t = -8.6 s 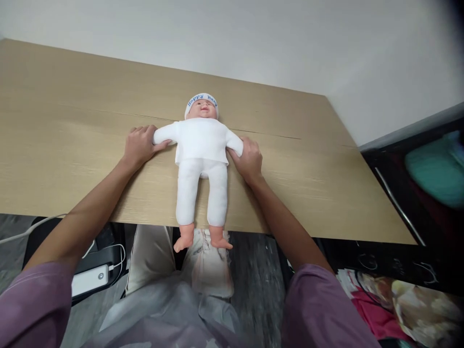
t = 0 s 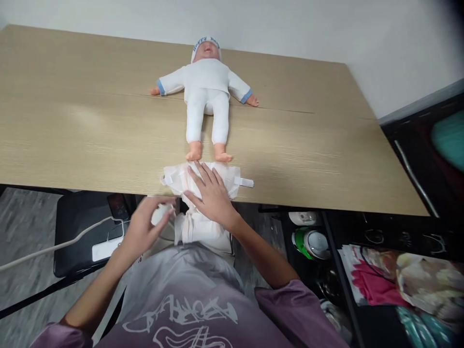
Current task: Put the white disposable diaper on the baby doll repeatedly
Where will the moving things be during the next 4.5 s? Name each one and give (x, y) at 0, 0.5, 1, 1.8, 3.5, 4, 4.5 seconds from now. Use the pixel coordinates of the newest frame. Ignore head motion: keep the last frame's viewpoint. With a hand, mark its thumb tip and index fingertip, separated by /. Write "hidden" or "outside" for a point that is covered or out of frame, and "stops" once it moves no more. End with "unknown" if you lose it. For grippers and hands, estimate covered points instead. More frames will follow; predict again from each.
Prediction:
baby doll in white outfit and blue hat: (207, 85) (207, 85) (207, 85) (208, 87) (204, 72) (202, 88) (202, 96)
white disposable diaper: (204, 196) (201, 193) (200, 191) (201, 187) (201, 134) stops
left hand: (173, 210)/(175, 201) (169, 185)/(163, 184) unknown
right hand: (185, 192)/(188, 169) (185, 192)/(188, 169) (185, 191)/(188, 169) (185, 192)/(188, 169) (212, 118)/(226, 83) (227, 144)/(215, 139) (216, 151)/(214, 134)

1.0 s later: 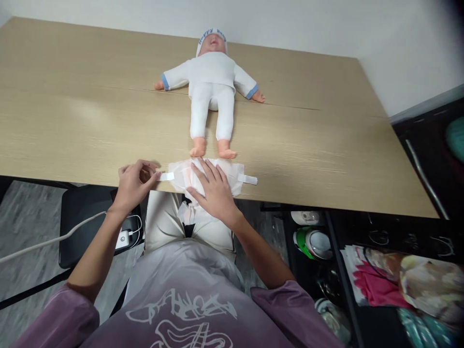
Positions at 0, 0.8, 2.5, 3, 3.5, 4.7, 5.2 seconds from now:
baby doll in white outfit and blue hat: (213, 80) (213, 81) (210, 65) (208, 82) (206, 92) stops
white disposable diaper: (203, 188) (204, 183) (205, 129) (205, 129) (204, 129) hidden (209, 117)
right hand: (188, 187)/(192, 165) (187, 188)/(191, 165) (217, 113)/(231, 76) (231, 140)/(219, 135) (220, 148)/(217, 130) unknown

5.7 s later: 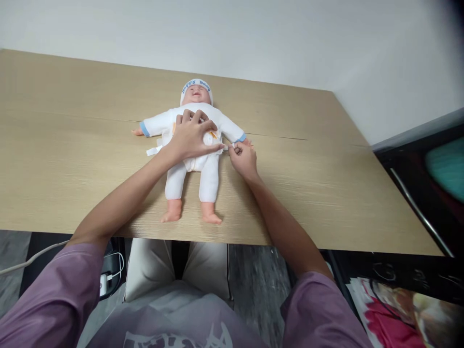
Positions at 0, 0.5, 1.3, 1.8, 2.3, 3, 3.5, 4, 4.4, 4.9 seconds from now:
white disposable diaper: (196, 152) (195, 151) (193, 148) (186, 151) (189, 155) (190, 149) stops
left hand: (222, 147)/(214, 131) (217, 150)/(214, 130) (177, 132)/(177, 122) (161, 150)/(152, 154) (188, 118)/(182, 136) (174, 118)/(170, 123) (185, 179)/(181, 175) (186, 165)/(180, 166) (185, 165)/(180, 163) (186, 164)/(174, 151)
right hand: (228, 142)/(236, 156) (218, 130)/(224, 142) (215, 141)/(204, 131) (176, 136)/(174, 127) (174, 135)/(176, 115) (193, 121)/(187, 118) (201, 179)/(201, 180) (195, 170)/(195, 169) (194, 170)/(197, 169) (201, 162)/(210, 163)

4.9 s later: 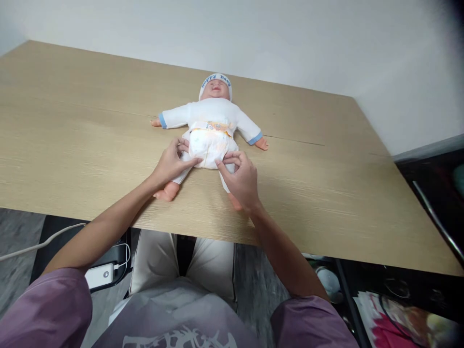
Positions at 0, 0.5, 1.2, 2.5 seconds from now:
baby doll in white outfit and blue hat: (212, 124) (212, 124) (212, 124) (192, 294)
white disposable diaper: (210, 146) (209, 146) (211, 145) (217, 327)
left hand: (202, 161)/(190, 147) (202, 151)/(200, 153) (183, 147)/(181, 141) (157, 303)/(156, 281)
right hand: (217, 159)/(226, 161) (215, 160)/(220, 167) (238, 164)/(237, 160) (216, 274)/(202, 261)

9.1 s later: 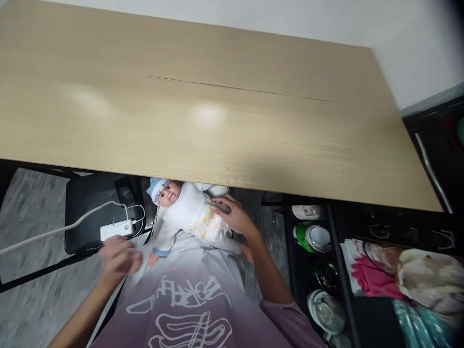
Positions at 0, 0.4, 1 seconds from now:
left hand: (142, 237)/(137, 230) (206, 231)/(217, 216) (208, 228)/(204, 224)
right hand: (213, 207)/(211, 201) (212, 209)/(208, 203) (220, 195)/(215, 190)

